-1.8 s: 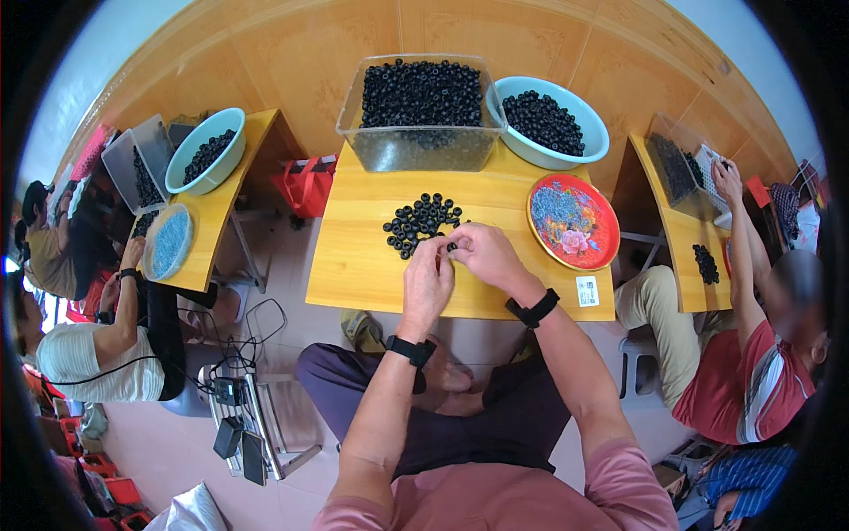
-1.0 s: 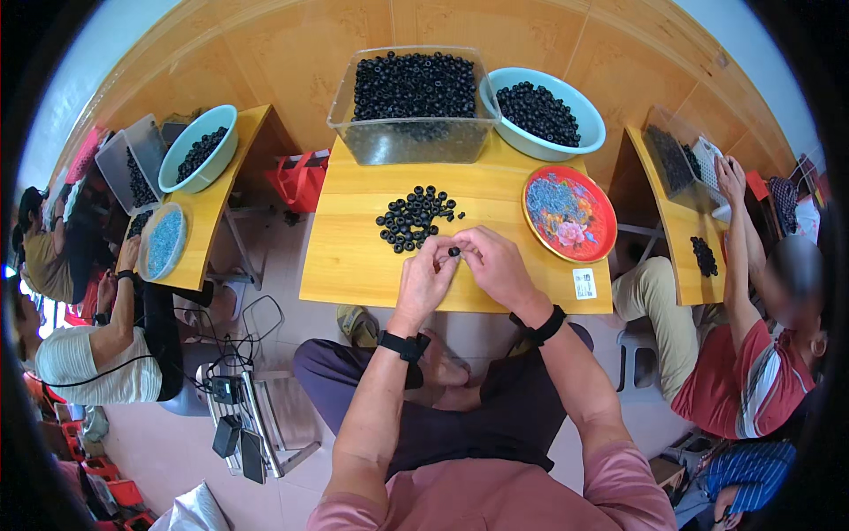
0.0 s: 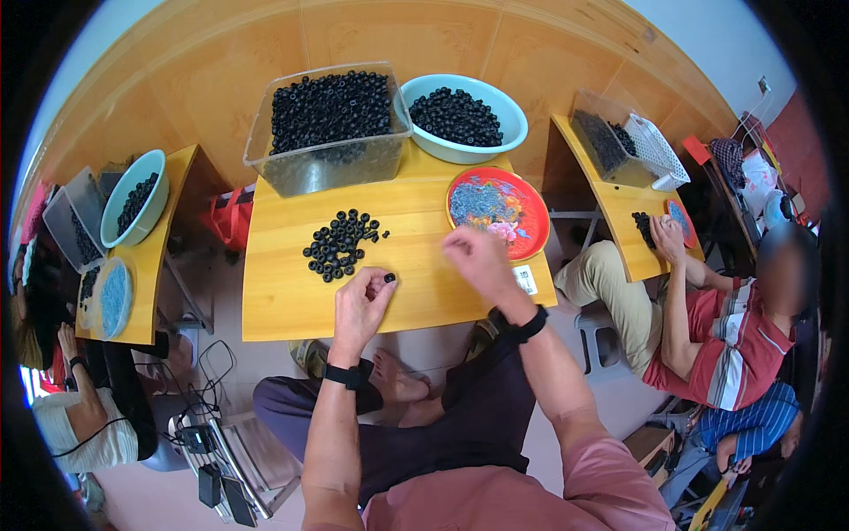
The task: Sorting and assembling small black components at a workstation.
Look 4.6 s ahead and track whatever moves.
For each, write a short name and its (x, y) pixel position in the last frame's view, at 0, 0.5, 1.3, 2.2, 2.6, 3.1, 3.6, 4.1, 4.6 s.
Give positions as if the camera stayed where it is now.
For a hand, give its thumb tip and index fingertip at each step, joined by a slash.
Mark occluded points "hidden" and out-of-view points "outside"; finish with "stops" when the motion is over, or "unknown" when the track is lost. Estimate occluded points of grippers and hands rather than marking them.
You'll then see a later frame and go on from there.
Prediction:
right hand: (448, 249)/(448, 245) (493, 236)/(498, 229) (393, 284)/(397, 273) (400, 277)/(403, 275) (399, 274)/(401, 272) (395, 277)/(393, 270) (401, 272)/(402, 266) (400, 234)/(398, 231) (411, 255)/(409, 255)

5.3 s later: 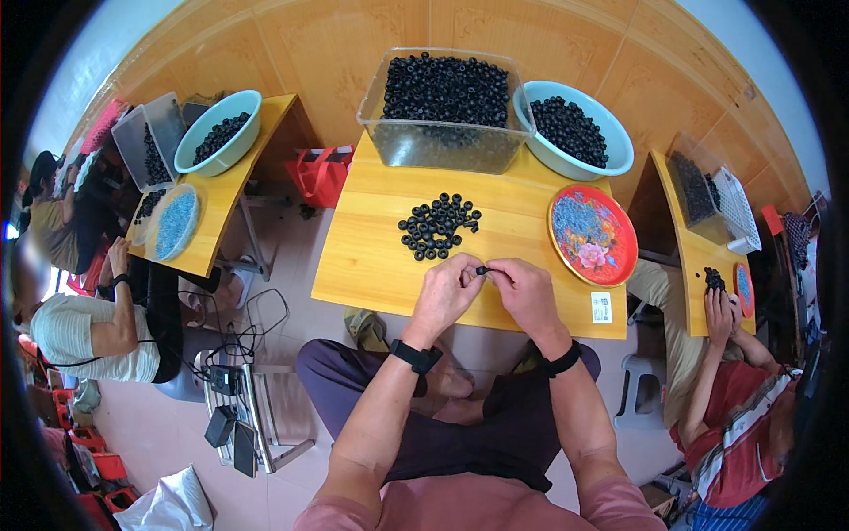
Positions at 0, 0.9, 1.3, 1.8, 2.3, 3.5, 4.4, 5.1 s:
left hand: (480, 275)/(477, 266) (484, 276)/(480, 267) (479, 269)/(475, 268) (486, 278)/(482, 261) (487, 285)/(483, 265) (500, 290)/(482, 285) (490, 285)/(476, 284) (494, 283)/(482, 282)
right hand: (494, 273)/(493, 265) (495, 266)/(492, 266) (489, 268)/(485, 263) (494, 265)/(494, 260) (492, 277)/(493, 271) (495, 283)/(497, 280) (583, 149)/(588, 127) (489, 208)/(479, 204)

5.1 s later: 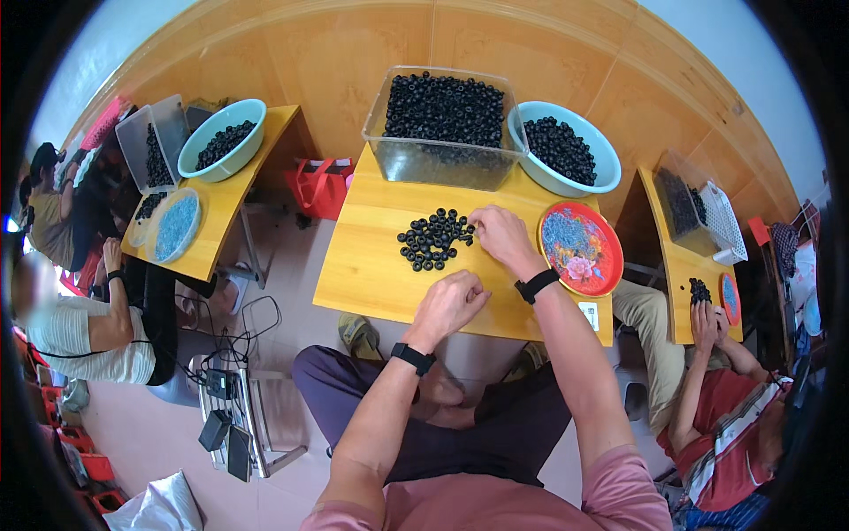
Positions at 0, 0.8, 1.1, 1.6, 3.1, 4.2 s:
small black wheel: (470, 228) (474, 270) (471, 272) (469, 282) (469, 281) (460, 266)
left hand: (487, 294)/(475, 293) (468, 276)/(466, 266) (464, 275)/(465, 265) (475, 288)/(471, 277) (472, 287)/(466, 277) (464, 270)/(459, 261)
right hand: (483, 223)/(474, 218) (486, 268)/(484, 261) (479, 276)/(476, 268) (478, 281)/(473, 278) (567, 258)/(563, 260) (473, 278)/(476, 271)

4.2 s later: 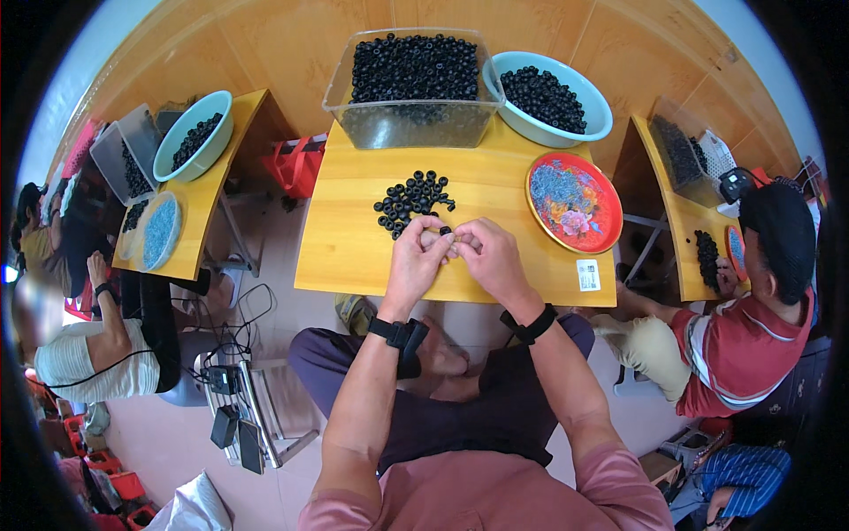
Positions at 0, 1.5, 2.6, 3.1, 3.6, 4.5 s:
small black wheel: (444, 231) (454, 242) stops
left hand: (449, 235)/(443, 225) (458, 248)/(451, 238) stops
right hand: (459, 242)/(461, 234) (468, 249)/(473, 241) (473, 247)/(477, 243) (466, 247)/(466, 238) (464, 211)/(458, 205) (478, 230)/(479, 226)

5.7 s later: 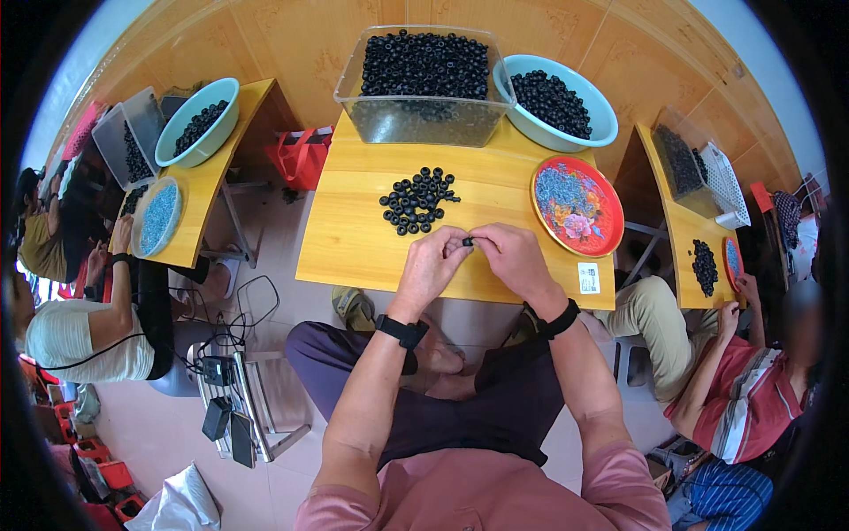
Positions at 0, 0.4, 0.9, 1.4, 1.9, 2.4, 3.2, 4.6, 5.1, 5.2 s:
left hand: (468, 247)/(462, 236) (468, 247)/(464, 244) (462, 238)/(457, 236) (473, 257)/(464, 238) (472, 263)/(462, 246) (467, 263)/(458, 254) (478, 256)/(465, 257) (466, 253)/(462, 243) stops
right hand: (481, 240)/(476, 234) (481, 234)/(475, 233) (470, 240)/(467, 236) (472, 241)/(477, 238) (471, 252)/(476, 251) (466, 256)/(472, 255) (507, 172)/(502, 168) (478, 245)/(480, 245) (571, 218)/(567, 216) (572, 219)/(567, 216)

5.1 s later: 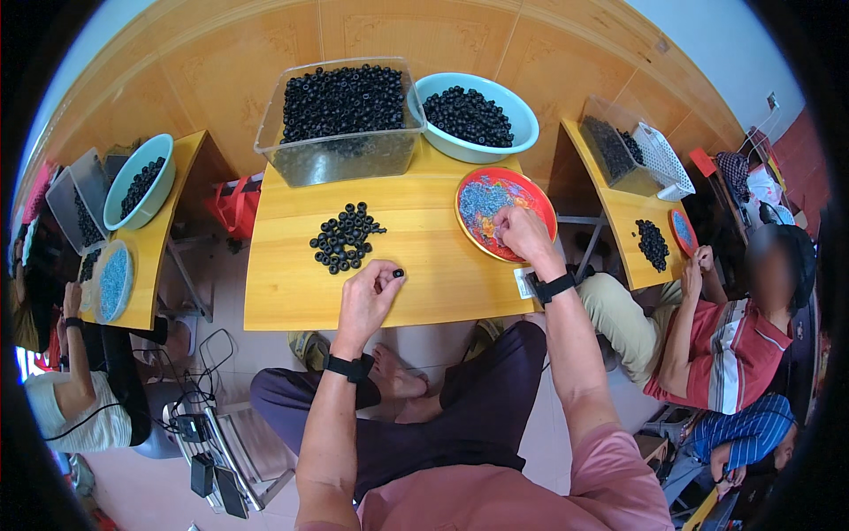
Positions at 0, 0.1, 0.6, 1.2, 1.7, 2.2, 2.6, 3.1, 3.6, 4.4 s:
small black wheel: (398, 273) (398, 274) (397, 274) (398, 274) (398, 270) (388, 261) (384, 260) (398, 273) (392, 268) (394, 265)
small metal pin: hidden hidden hidden (487, 216) (421, 250) (414, 257) (409, 263) (403, 270) (400, 265) (394, 266)
left hand: (401, 278)/(393, 271) (401, 279)/(394, 272) (401, 279)/(394, 272) (400, 279)/(394, 273) (402, 275)/(394, 269) (391, 268)/(383, 258) (389, 266)/(381, 258) (402, 278)/(392, 271) (393, 273)/(386, 265) (397, 269)/(390, 263)
right hand: (503, 227)/(499, 225) (504, 227)/(499, 225) (501, 225)/(500, 226) (498, 211)/(493, 207) (426, 251)/(422, 244) (394, 274)/(399, 265) (394, 273)/(399, 265) (408, 261)/(408, 258) (405, 266)/(404, 261) (407, 248)/(405, 243)

